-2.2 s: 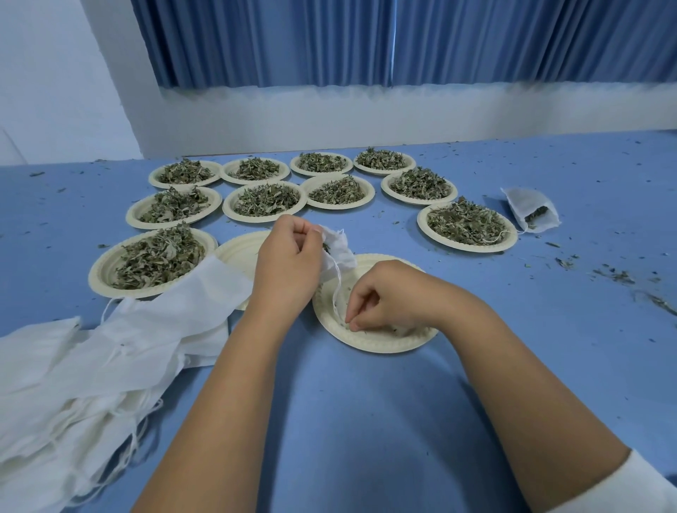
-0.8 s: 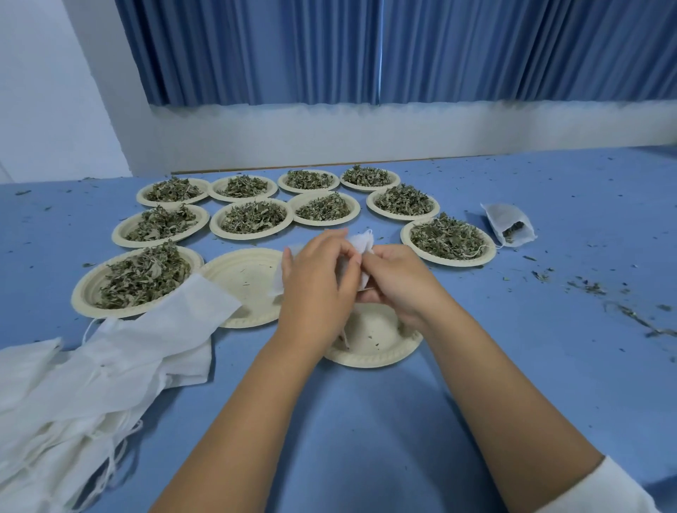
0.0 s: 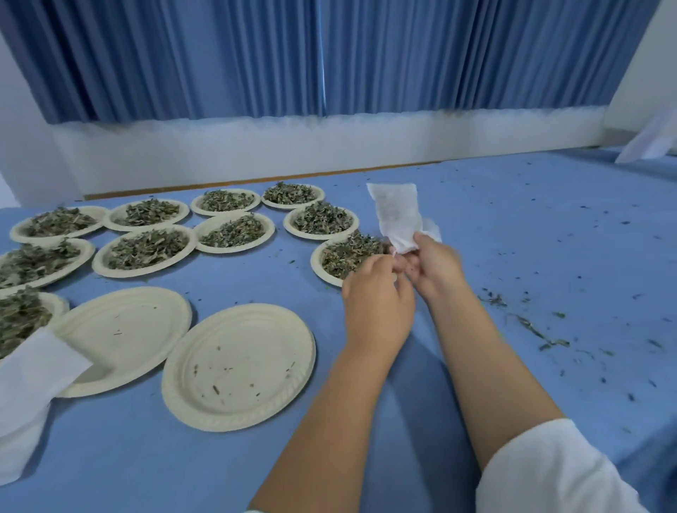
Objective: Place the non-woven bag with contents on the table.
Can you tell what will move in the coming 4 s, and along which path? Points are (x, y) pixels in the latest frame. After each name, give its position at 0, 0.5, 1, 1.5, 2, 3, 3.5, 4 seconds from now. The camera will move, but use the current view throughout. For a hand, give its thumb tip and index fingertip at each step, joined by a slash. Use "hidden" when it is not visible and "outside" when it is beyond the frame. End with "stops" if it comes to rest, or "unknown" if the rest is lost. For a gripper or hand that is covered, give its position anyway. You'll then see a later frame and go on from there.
white non-woven drawstring bag: (398, 215) (427, 222) (437, 224) (417, 240) (404, 237) (438, 237) stops
empty paper plate: (240, 366) (240, 366) (240, 366) (240, 366) (240, 366) (240, 366) (219, 365) (193, 351)
paper plate of dried herbs: (349, 260) (349, 260) (349, 260) (349, 260) (349, 260) (359, 260) (312, 274) (304, 289)
left hand: (399, 274)/(403, 270) (393, 278)/(397, 272) (389, 277)/(393, 272) (387, 276)/(391, 272) (385, 273)/(390, 268) (364, 280)/(368, 273) (302, 363)/(281, 353) (252, 438)/(259, 401)
right hand: (410, 240)/(404, 237) (439, 243)/(435, 232) (454, 244)/(452, 240) (447, 247)/(442, 255) (421, 234)/(427, 225) (399, 245)/(401, 257) (354, 259)/(350, 267) (350, 270)/(346, 283)

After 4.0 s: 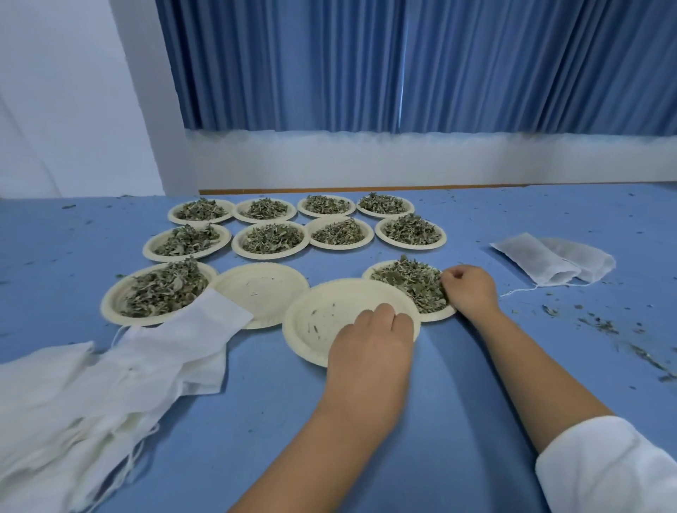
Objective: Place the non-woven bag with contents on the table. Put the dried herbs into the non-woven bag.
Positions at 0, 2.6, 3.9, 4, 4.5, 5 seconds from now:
white non-woven drawstring bag: (185, 333) (277, 229) (293, 265) (288, 267) (293, 296) (270, 280)
empty paper plate: (347, 320) (266, 291) stops
paper plate of dried herbs: (410, 289) (369, 339) stops
left hand: (383, 402)/(397, 370) (290, 285)/(295, 271) (308, 279)/(293, 282) (303, 272)/(289, 284) (269, 284)/(268, 300) (267, 276)/(265, 291)
right hand: (450, 278)/(446, 289) (280, 221)/(276, 238) (296, 267)/(303, 276) (296, 272)/(297, 278) (309, 279)/(315, 284) (288, 321)/(293, 309)

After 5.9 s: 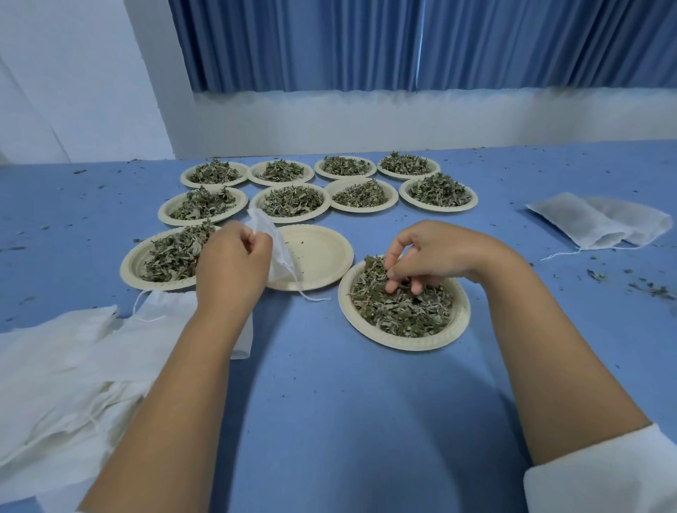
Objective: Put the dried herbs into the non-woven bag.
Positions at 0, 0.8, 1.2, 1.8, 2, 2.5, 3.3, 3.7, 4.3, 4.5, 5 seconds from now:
white non-woven drawstring bag: (272, 250) (323, 278) (326, 291) (328, 294) (325, 292) (334, 290) (346, 293) (348, 291) stops
clump of dried herbs: hidden hidden hidden (378, 284) (377, 281) (394, 257) (391, 245) (380, 255) (373, 266) stops
left hand: (253, 235)/(252, 252) (331, 259)/(323, 272) (331, 265)/(324, 278) (330, 270)/(324, 280) (325, 267)/(320, 278) (340, 258)/(332, 272) (351, 258)/(345, 275) (353, 255)/(351, 270) (356, 249)/(358, 262) (358, 254)/(360, 264) (353, 253)/(353, 265)
right hand: (391, 273)/(388, 271) (346, 269)/(353, 281) (351, 266)/(362, 256) (368, 296)/(358, 280) (369, 294)/(360, 279) (377, 251)/(387, 236) (396, 229)/(394, 230) (371, 247)/(375, 238) (371, 273)/(369, 263) (373, 274)/(363, 265) (376, 260)/(367, 248)

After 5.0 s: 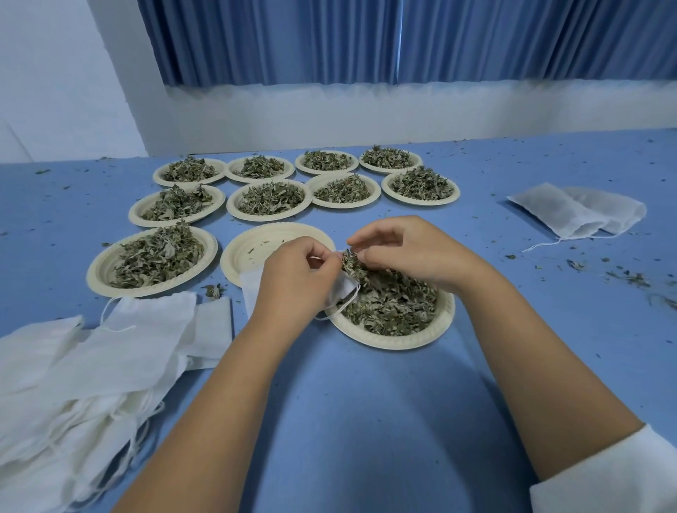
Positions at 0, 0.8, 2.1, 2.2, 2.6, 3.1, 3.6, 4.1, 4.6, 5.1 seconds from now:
white non-woven drawstring bag: (332, 288) (332, 281) (330, 285) (330, 285) (333, 279) (334, 277) (333, 273) (335, 275) (332, 273) (329, 278)
clump of dried herbs: (354, 263) (347, 262) (342, 261) (341, 265) (341, 254) hidden hidden hidden hidden hidden
left hand: (334, 251)/(335, 263) (332, 247)/(333, 258) (326, 245)/(327, 261) (324, 245)/(326, 260) (328, 244)/(335, 257) (325, 238)/(329, 248) (314, 241)/(318, 251) (320, 242)/(325, 249) (315, 244)/(319, 255) (320, 242)/(318, 259)
right hand: (358, 258)/(349, 245) (354, 257)/(345, 252) (340, 283)/(338, 255) (342, 283)/(339, 259) (341, 261)/(342, 249) (354, 255)/(334, 254) (350, 257)/(349, 258) (357, 262)/(324, 262) (378, 253)/(367, 257) (352, 296)/(349, 264)

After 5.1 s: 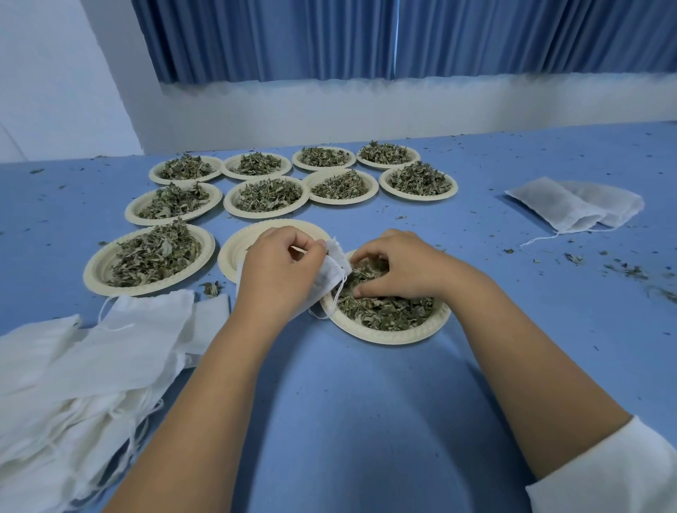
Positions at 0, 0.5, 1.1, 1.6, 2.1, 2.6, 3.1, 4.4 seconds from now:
clump of dried herbs: (367, 272) (363, 262) (355, 233) (342, 247) (336, 250) hidden hidden hidden
left hand: (318, 238)/(316, 255) (316, 238)/(315, 254) (317, 237)/(317, 254) (315, 235)/(314, 251) (322, 238)/(323, 251) (319, 237)/(323, 247) (320, 232)/(325, 244) (296, 223)/(302, 230)
right hand: (350, 292)/(347, 260) (349, 273)/(348, 260) (347, 225)/(349, 216) (336, 252)/(346, 238) (337, 262)/(334, 256) (337, 248)/(337, 269) (341, 240)/(331, 258) (340, 258)/(328, 247)

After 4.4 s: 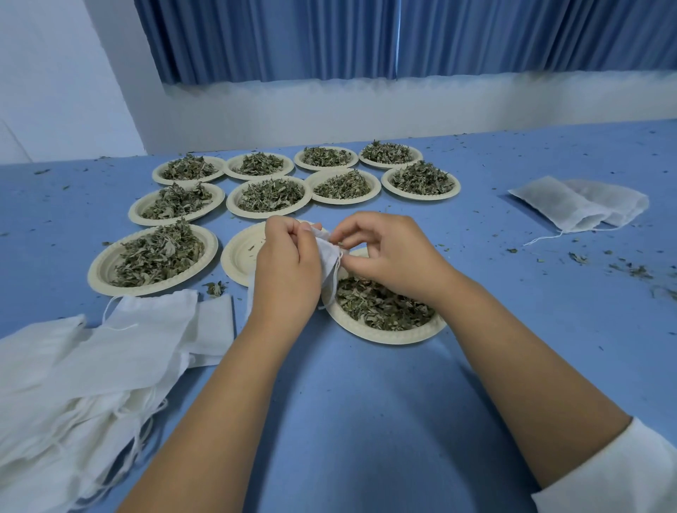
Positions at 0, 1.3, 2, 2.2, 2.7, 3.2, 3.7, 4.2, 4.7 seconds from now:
white non-woven drawstring bag: (327, 263) (330, 262) (333, 269) (335, 270) (332, 272) (335, 274) (337, 276) (336, 274) (342, 277)
clump of dried herbs: hidden hidden hidden hidden (373, 279) (377, 255) (363, 251) (351, 253) (351, 254)
left hand: (299, 223)/(305, 230) (306, 220)/(313, 228) (314, 233)/(318, 247) (323, 237)/(325, 252) (317, 235)/(312, 255) (327, 236)/(323, 254) (331, 235)/(329, 254) (326, 231)/(323, 247) (342, 239)/(342, 251)
right hand: (343, 258)/(331, 246) (336, 283)/(336, 275) (375, 245)/(353, 249) (389, 255)/(378, 259) (363, 293)/(355, 282) (368, 261)/(365, 250) (361, 230)/(354, 239) (355, 258)/(350, 245) (350, 266)/(348, 263)

